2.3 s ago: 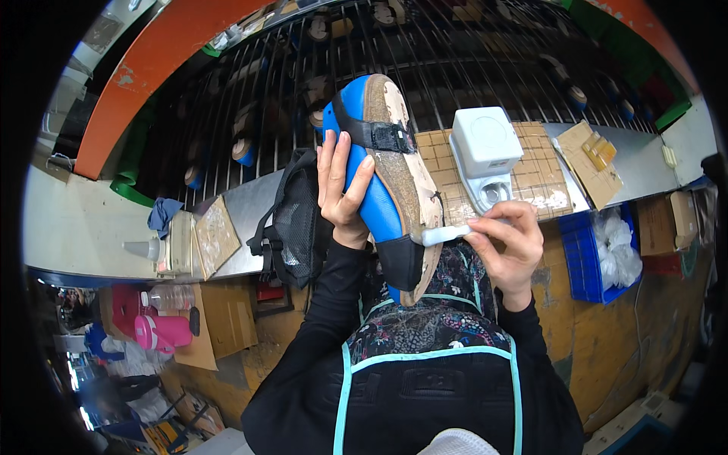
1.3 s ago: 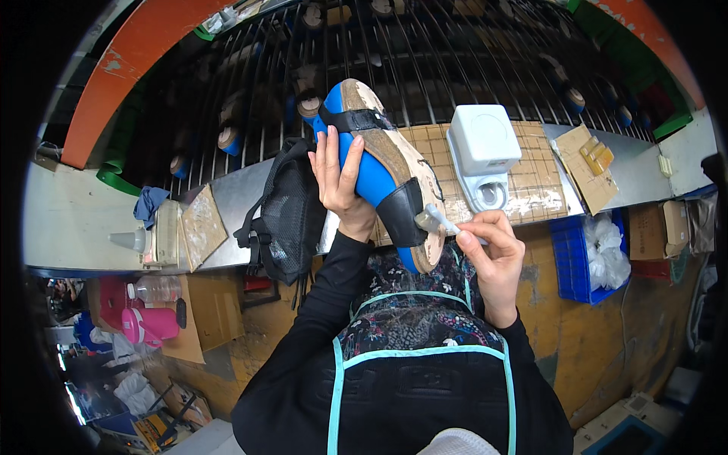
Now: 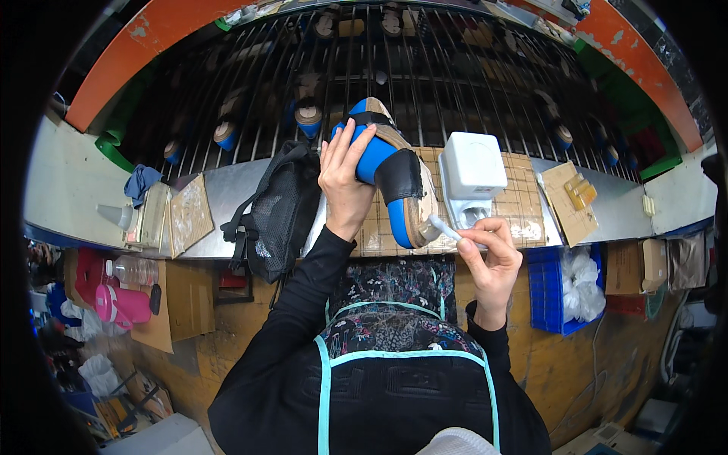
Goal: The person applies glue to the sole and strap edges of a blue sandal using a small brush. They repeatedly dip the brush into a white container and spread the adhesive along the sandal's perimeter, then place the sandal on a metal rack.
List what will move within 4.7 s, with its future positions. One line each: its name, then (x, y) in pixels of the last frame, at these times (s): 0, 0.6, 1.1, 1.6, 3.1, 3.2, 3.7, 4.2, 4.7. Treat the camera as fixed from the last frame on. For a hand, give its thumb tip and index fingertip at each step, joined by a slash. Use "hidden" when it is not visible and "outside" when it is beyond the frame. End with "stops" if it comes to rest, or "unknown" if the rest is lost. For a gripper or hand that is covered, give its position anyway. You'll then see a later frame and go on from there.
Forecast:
sandal on blue last: (389, 171) (380, 168) (405, 171) (423, 174) (412, 241) (400, 243) (328, 217) (335, 214) (402, 218)
small white glue brush: (447, 230) (443, 207) (456, 200) (464, 173) (431, 198) (435, 219) (486, 223) (485, 234) (440, 216)
left hand: (381, 161)/(375, 124) (365, 161)/(362, 125) (396, 168)/(387, 134) (417, 228)/(413, 171) (402, 297)/(425, 264) (396, 298)/(420, 247) (276, 182)/(378, 173) (301, 191)/(377, 193) (378, 212)/(400, 196)
right hand: (456, 240)/(460, 229) (453, 221)/(460, 210) (458, 209)/(464, 197) (467, 182)/(475, 168) (440, 205)/(442, 193) (444, 224)/(446, 214) (496, 233)/(498, 232) (495, 241)/(493, 245) (455, 228)/(462, 211)

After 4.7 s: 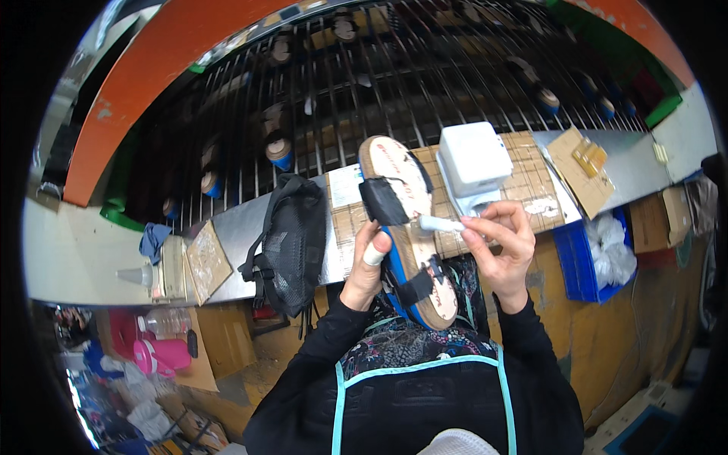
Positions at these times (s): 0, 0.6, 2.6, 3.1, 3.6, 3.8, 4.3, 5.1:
sandal on blue last: (406, 233) (393, 241) (385, 247) (378, 234) (378, 226) (377, 225) (367, 236) (364, 234)
small white glue brush: (444, 225) (404, 187) (401, 215) (409, 234) (419, 250) (422, 261) (438, 268) (423, 256)
left hand: (377, 236)/(402, 208) (387, 255)/(387, 217) (361, 240)/(378, 218) (352, 224)/(373, 205) (353, 215)/(368, 192) (354, 213)/(370, 191) (343, 227)/(350, 199) (350, 224)/(352, 198)
right hand: (461, 234)/(465, 216) (428, 203)/(429, 186) (424, 229)/(423, 215) (426, 240)/(426, 226) (436, 253)/(434, 239) (442, 255)/(438, 241) (450, 271)/(448, 259) (439, 260)/(437, 246)

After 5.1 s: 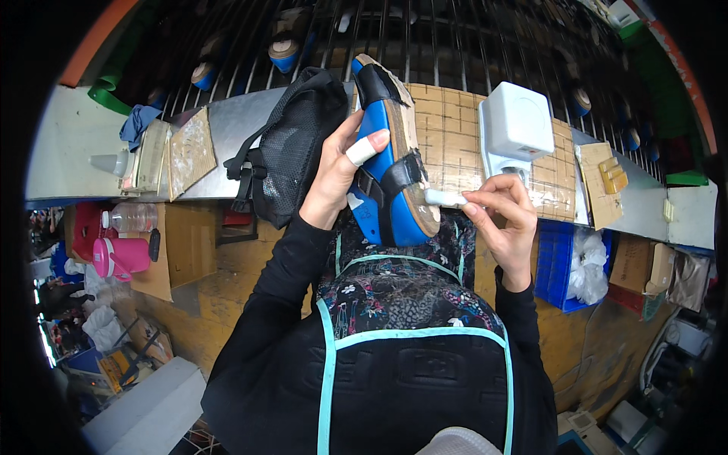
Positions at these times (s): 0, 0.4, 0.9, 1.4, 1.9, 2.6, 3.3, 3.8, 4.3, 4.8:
sandal on blue last: (389, 154) (402, 179) (395, 214) (415, 235) (403, 132) (425, 121) (402, 32) (394, 37) stops
small white glue brush: (448, 198) (463, 199) (448, 200) (437, 209) (419, 229) (458, 159) (577, 167) (574, 83) (595, 80) (648, 154)
sandal on blue last: (580, 100) (580, 100) (580, 100) (580, 100) (580, 100) (580, 100) (580, 100) (580, 100) (588, 93) (546, 88)
left hand: (385, 135)/(386, 111) (395, 118)/(415, 126) (419, 187)/(449, 184) (415, 187)/(461, 225) (358, 107)/(406, 102) (358, 104)/(409, 102) (360, 38)/(398, 43) (365, 53)/(393, 67) (405, 77)/(429, 70) (435, 113)/(477, 101)
right hand: (463, 207)/(467, 193) (474, 204)/(476, 188) (462, 198)/(461, 182) (464, 194)/(459, 179) (441, 230)/(444, 216) (486, 174)/(490, 161) (575, 177)/(574, 171) (557, 89)/(578, 98) (573, 84)/(592, 89) (608, 161)/(619, 157)

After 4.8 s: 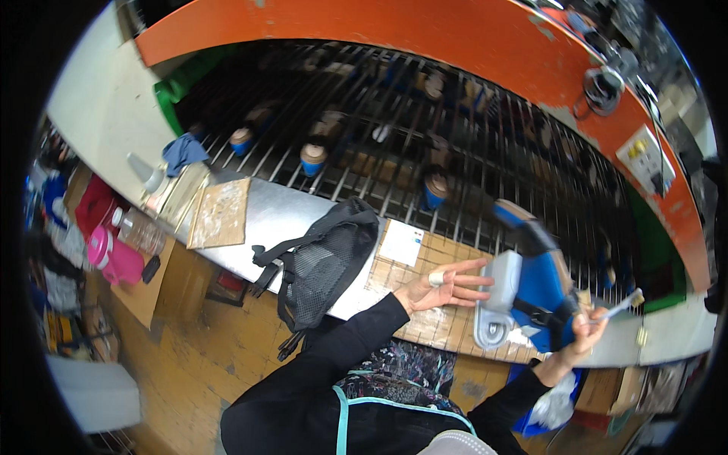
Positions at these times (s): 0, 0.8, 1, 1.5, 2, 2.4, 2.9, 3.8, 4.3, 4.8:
small white glue brush: (618, 307) (502, 334) (501, 332) (496, 344) (491, 338) (478, 308) (503, 279) (495, 313) (500, 313) (492, 323)
sandal on blue last: (541, 279) (396, 270) (370, 257) (397, 291) (476, 331) (457, 325) (458, 332) (461, 345) (467, 347) (473, 349)
left hand: (451, 274)/(484, 261) (377, 311)/(378, 235) (375, 295)/(353, 230) (366, 258)/(407, 230) (454, 312)/(455, 300) (437, 320)/(444, 320) unknown
right hand: (580, 317)/(591, 311) (508, 349)/(512, 351) (507, 344)/(511, 344) (505, 352)/(500, 356) (497, 353)/(510, 345) (483, 328)/(494, 319) (508, 300)/(519, 292) (509, 324)/(520, 317) (517, 328)/(528, 318) (508, 335)/(515, 325)

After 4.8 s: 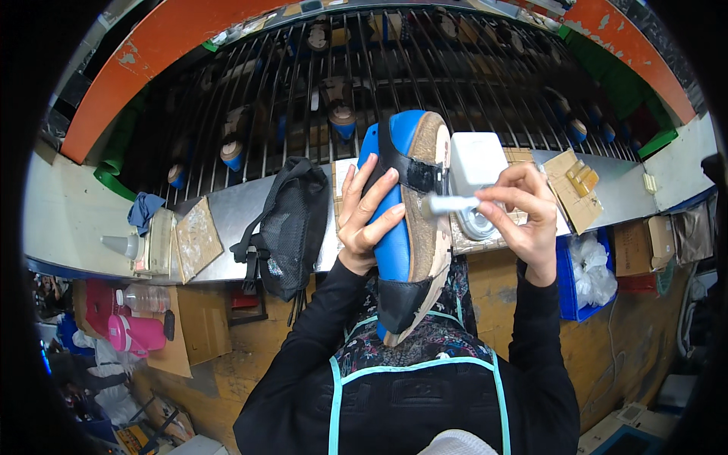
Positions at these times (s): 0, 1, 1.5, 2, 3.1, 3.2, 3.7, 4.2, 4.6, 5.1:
small white glue brush: (455, 204) (442, 220) (438, 197) (442, 206) (451, 218) (450, 230) (446, 232) (450, 231) (461, 245) (456, 224)
sandal on blue last: (409, 222) (396, 216) (396, 216) (398, 215) (395, 203) (393, 201) (390, 201) (390, 190) stops
left hand: (412, 217)/(404, 207) (398, 218)/(402, 215) (398, 217)/(405, 212) (398, 212)/(405, 207) (400, 192)/(389, 176) (398, 190)/(384, 173) (392, 191)/(385, 177) (385, 178)/(382, 158) (384, 176)/(382, 148) (380, 180)/(380, 151)
right hand: (479, 209)/(480, 195) (457, 235)/(462, 223) (459, 218)/(467, 204) (464, 217)/(468, 203) (460, 238)/(461, 229) (460, 249)/(457, 239) (457, 248)/(460, 235) (461, 244)/(465, 230) (468, 256)/(472, 242) (468, 239)/(472, 228)

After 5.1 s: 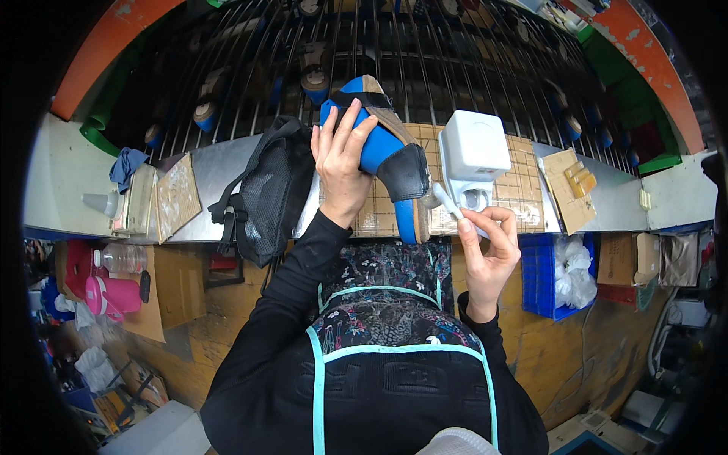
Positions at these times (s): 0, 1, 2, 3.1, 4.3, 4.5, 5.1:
small white glue brush: (448, 204) (466, 166) (455, 185) (483, 205) (415, 171) (410, 152) (424, 196)
sandal on blue last: (387, 157) (423, 159) (422, 205) (317, 202) (386, 207) (382, 202) (391, 203)
left hand: (372, 148)/(376, 117) (406, 178)/(408, 136) (413, 273)/(435, 233) (264, 163)/(367, 150) (380, 215)/(388, 192) (376, 213)/(384, 187) (378, 186)/(390, 179)
right hand: (459, 222)/(465, 210) (469, 180)/(478, 164) (457, 193)/(461, 179) (497, 215)/(499, 212) (434, 189)/(438, 176) (431, 170)/(435, 158) (441, 204)/(447, 191)

